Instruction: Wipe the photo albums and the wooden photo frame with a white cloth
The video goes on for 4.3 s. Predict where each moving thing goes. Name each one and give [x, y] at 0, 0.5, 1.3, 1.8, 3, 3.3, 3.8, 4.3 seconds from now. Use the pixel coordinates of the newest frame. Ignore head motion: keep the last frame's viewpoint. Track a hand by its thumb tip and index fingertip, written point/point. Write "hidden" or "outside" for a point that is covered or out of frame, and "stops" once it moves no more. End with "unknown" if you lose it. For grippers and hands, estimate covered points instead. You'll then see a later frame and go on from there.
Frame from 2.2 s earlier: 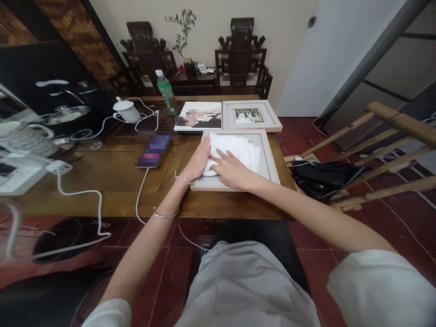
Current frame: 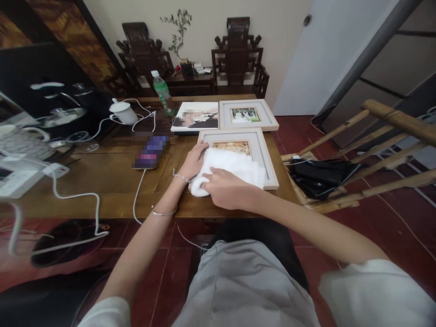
white cloth: [228, 172] [273, 170] [292, 167] [272, 136] [269, 137] [249, 142] [227, 129] [273, 129]
right hand: [213, 189]/[211, 192] [265, 186]/[253, 190] [280, 185]/[267, 184] [267, 152]/[257, 151] [263, 153]/[253, 148] [244, 153]/[233, 153] [215, 140]/[211, 142] [264, 141]/[258, 143]

